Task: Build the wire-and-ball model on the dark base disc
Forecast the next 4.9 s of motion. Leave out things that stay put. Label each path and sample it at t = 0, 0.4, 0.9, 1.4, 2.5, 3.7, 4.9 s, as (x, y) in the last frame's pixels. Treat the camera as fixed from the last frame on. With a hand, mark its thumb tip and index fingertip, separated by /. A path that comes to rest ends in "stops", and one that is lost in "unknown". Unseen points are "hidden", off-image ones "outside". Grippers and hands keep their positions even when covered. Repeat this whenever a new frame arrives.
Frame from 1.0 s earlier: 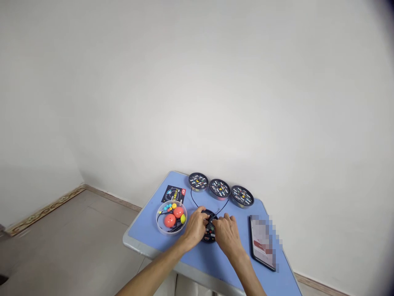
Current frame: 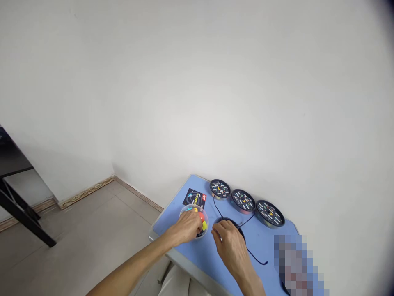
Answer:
long black connector rod: hidden hidden hidden hidden (184, 210) (181, 216) (192, 219)
right hand: (215, 228)/(212, 235) (219, 235)/(215, 242) (217, 232)/(213, 239) (201, 223)/(197, 230) (200, 218)/(200, 225) (198, 222)/(193, 228) (207, 208)/(205, 213)

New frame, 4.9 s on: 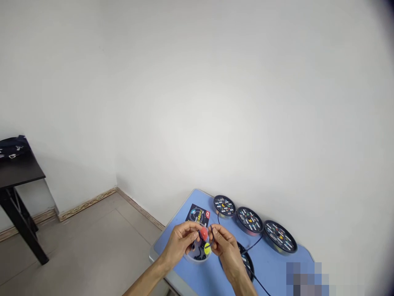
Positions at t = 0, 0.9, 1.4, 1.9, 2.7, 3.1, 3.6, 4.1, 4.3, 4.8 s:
curved black wire: (211, 231) (208, 237) (219, 235) (233, 243) (249, 274) (248, 276) (247, 276) (250, 281) stops
long black connector rod: (196, 238) (199, 236) (201, 238) (206, 249) (225, 281) (230, 271) (225, 270) (224, 273) (223, 272) (217, 270)
left hand: (202, 230)/(203, 230) (206, 229)/(205, 235) (207, 229)/(204, 222) (211, 242)/(213, 237) (228, 265)/(232, 272) (224, 265)/(230, 264) (223, 270)/(223, 262) (223, 272)/(223, 266) (218, 268)/(220, 266) (211, 261)/(213, 261)
right hand: (212, 227)/(209, 232) (209, 240)/(207, 234) (221, 234)/(214, 235) (234, 243)/(227, 244) (249, 274)/(238, 274) (253, 274)/(243, 273) (250, 274)/(241, 272) (251, 279)/(243, 277) (252, 278)/(243, 275) (254, 281)/(242, 276)

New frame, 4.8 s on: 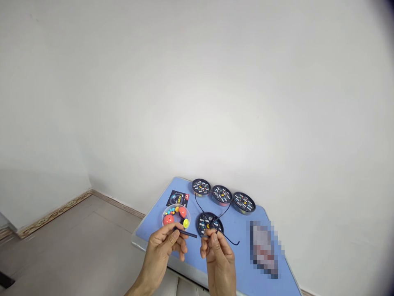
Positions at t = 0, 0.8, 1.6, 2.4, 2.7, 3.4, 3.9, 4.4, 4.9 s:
curved black wire: (212, 234) (217, 244) (214, 245) (210, 250) (212, 248) (209, 250) (195, 223) (198, 213) (199, 215)
long black connector rod: (187, 234) (185, 236) (189, 237) (189, 245) (193, 246) (199, 283) (203, 244) (210, 217) (210, 216)
left hand: (181, 228)/(184, 228) (180, 232)/(184, 231) (185, 232)/(187, 232) (186, 241)/(187, 243) (192, 245)/(192, 245) (209, 261)/(204, 273) (203, 231)/(201, 241) (209, 214)/(208, 216) (209, 213)/(207, 215)
right hand: (214, 233)/(207, 234) (216, 244)/(212, 241) (213, 244)/(207, 246) (208, 245)/(201, 251) (210, 245)/(203, 250) (205, 246)/(204, 258) (204, 255)/(203, 251) (220, 218)/(213, 219) (218, 214)/(210, 215)

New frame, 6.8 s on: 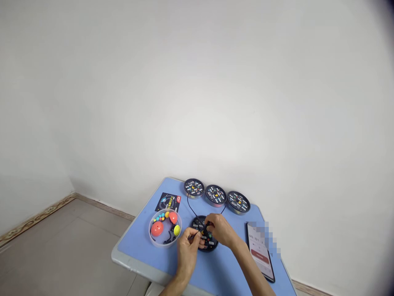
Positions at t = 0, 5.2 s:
red half ball: (157, 229) (160, 211)
left hand: (203, 228)/(200, 234) (159, 214)/(156, 215)

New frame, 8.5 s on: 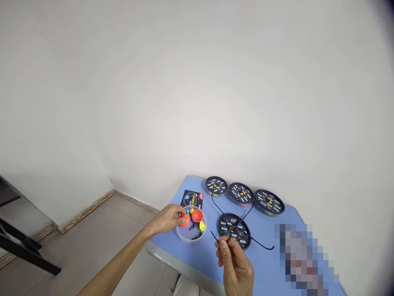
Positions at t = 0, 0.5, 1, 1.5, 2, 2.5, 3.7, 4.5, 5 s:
curved black wire: (219, 241) (220, 247) (226, 256) (234, 266) (238, 291) (235, 291) (244, 289) outside outside
short black connector rod: hidden hidden hidden (200, 242) (221, 287) (218, 290) (220, 283) (222, 291) outside
left hand: (185, 219)/(186, 219) (192, 228)/(196, 223) (193, 222)/(196, 225) (200, 238)/(201, 240) (221, 288)/(224, 290) (216, 288)/(219, 285) (220, 285)/(225, 284) (222, 294)/(226, 284) outside/(235, 291)
right hand: (223, 241)/(217, 244) (224, 248)/(218, 251) (230, 256)/(223, 257) (241, 263)/(233, 265) (237, 294)/outside (238, 290)/(225, 295) (238, 291)/(228, 280) outside (243, 295)/outside

